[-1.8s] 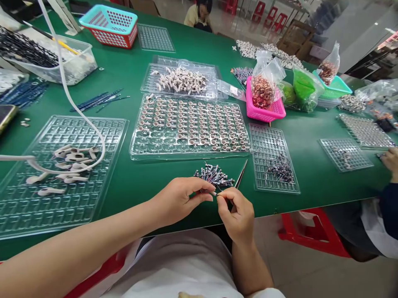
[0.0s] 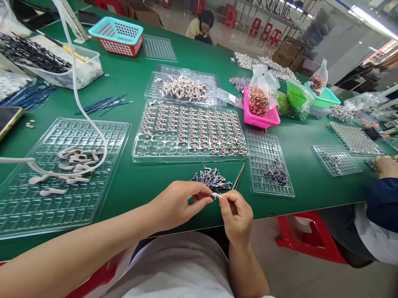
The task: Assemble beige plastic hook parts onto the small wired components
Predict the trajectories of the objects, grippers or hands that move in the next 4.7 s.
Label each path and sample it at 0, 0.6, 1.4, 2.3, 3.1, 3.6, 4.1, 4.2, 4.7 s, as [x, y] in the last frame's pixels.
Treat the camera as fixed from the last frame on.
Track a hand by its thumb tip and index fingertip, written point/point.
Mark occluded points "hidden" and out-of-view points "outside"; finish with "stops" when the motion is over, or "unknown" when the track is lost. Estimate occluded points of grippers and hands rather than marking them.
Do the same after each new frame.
beige plastic hook: [215, 195] [123, 158] hidden hidden hidden hidden hidden hidden hidden
beige plastic hook: hidden hidden [145, 133] [210, 188] hidden hidden hidden hidden hidden
left hand: [209, 198]/[211, 199] [109, 161]/[116, 162] [146, 130]/[141, 134] [216, 186]/[218, 184] [213, 198]/[208, 202] [212, 191]/[208, 200] [210, 192]/[210, 198] [214, 193]/[209, 200] [217, 194]/[208, 198]

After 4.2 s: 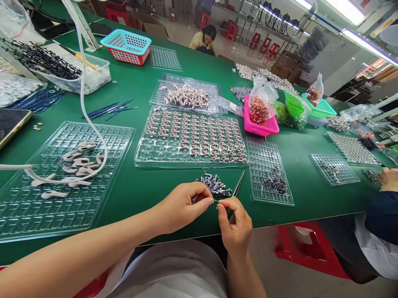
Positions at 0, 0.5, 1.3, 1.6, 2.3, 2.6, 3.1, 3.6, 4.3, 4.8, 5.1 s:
beige plastic hook: hidden hidden hidden [207, 192] [208, 195] [210, 191] [210, 193] [209, 193] [209, 196] [212, 198] [212, 200]
left hand: [215, 200]/[210, 207] [218, 201]/[209, 205] [209, 197]/[208, 201] [212, 191]/[214, 195] [216, 192]/[217, 188] [218, 189]/[218, 192] [218, 195]/[215, 194] [217, 196]/[214, 193] [213, 201]/[216, 197] stops
right hand: [221, 208]/[220, 206] [223, 209]/[221, 208] [231, 205]/[228, 210] [230, 205]/[229, 205] [229, 207]/[228, 206] [228, 209]/[228, 206] [228, 208]/[228, 205] [225, 209]/[225, 206] [224, 206]/[221, 208] [222, 206]/[220, 208] [219, 206]/[217, 206]

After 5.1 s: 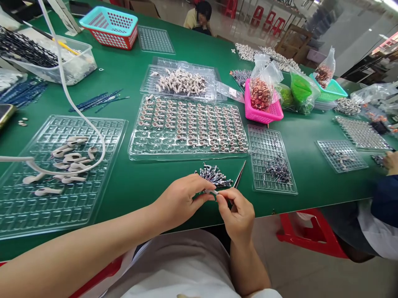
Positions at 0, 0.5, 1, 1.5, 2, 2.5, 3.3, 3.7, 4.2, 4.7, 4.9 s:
beige plastic hook: [211, 192] [213, 194] [215, 196] [218, 200] [218, 200] stops
left hand: [212, 194]/[214, 191] [212, 195]/[215, 191] [214, 197]/[216, 196] [215, 201]/[220, 201] [216, 202]/[218, 200] [215, 203]/[222, 205] [215, 199]/[222, 198] [214, 198]/[221, 198] [214, 201]/[221, 198] [214, 202]/[224, 199] [214, 203]/[224, 198]
right hand: [219, 197]/[217, 198] [220, 201]/[220, 192] [220, 200]/[218, 199] [220, 205]/[219, 203] [221, 205]/[221, 201] [220, 207]/[220, 205] [222, 205]/[223, 203] stops

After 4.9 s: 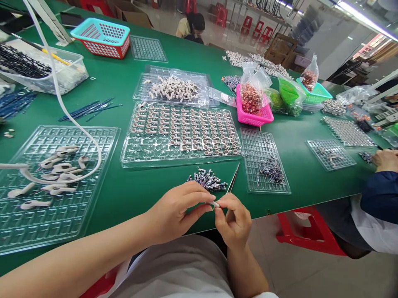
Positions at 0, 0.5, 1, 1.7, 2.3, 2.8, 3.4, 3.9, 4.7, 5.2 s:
beige plastic hook: [215, 204] [218, 198] [215, 198] [215, 199] [212, 201] [49, 167] hidden hidden hidden hidden
beige plastic hook: hidden hidden hidden hidden hidden hidden [140, 131] [187, 175] [194, 185] [192, 186]
small wired component: hidden hidden hidden hidden hidden hidden hidden hidden [209, 188] [205, 199]
left hand: [208, 206]/[217, 201] [209, 203]/[209, 199] [206, 202]/[210, 202] [201, 199]/[202, 203] [209, 209]/[212, 202] [68, 163]/[65, 156] [139, 129]/[133, 132] [185, 174]/[182, 178] [194, 188]/[191, 188] [191, 180]/[195, 189]
right hand: [217, 208]/[217, 207] [223, 202]/[222, 207] [220, 202]/[220, 209] [220, 202]/[221, 210] [219, 205]/[218, 212] [213, 208]/[210, 200] [216, 207]/[212, 201] [217, 198]/[211, 194] [215, 191]/[210, 191] [214, 201]/[209, 201]

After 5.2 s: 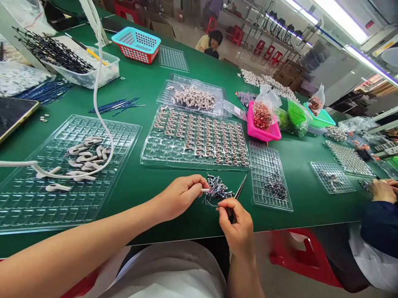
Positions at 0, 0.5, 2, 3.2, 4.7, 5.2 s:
beige plastic hook: [205, 190] [208, 190] [209, 202] [204, 190] [207, 196] [212, 193]
small wired component: [214, 205] [211, 208] [216, 204] [220, 200] stops
left hand: [205, 185]/[207, 194] [215, 189]/[211, 195] [209, 204]/[209, 209] [213, 191]/[213, 187] [214, 200]/[213, 198] [217, 195]/[213, 195]
right hand: [223, 208]/[218, 208] [218, 212]/[216, 211] [222, 209]/[218, 210] [231, 208]/[230, 205] stops

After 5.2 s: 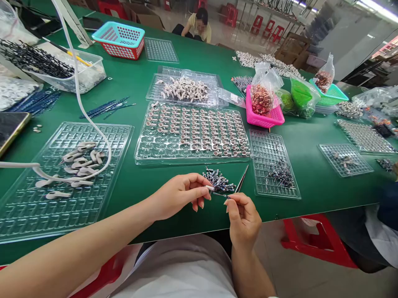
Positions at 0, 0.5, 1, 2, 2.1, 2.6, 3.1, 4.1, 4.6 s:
beige plastic hook: [209, 188] [209, 190] [209, 190] [212, 194] [213, 194] [213, 196] [212, 197] [212, 197] [216, 199]
left hand: [213, 189]/[211, 189] [213, 191]/[212, 192] [212, 190]/[211, 192] [215, 193]/[214, 196] [214, 194]/[214, 196] [215, 193]/[213, 197] [215, 194]/[213, 197] [215, 196]/[214, 198] [216, 198]/[217, 201]
right hand: [230, 203]/[228, 200] [230, 201]/[228, 199] [230, 201]/[229, 199] [223, 204]/[222, 201] [223, 204]/[222, 201] [224, 203]/[222, 202] [222, 203]/[219, 202] [220, 205]/[217, 199] [218, 205]/[220, 195]

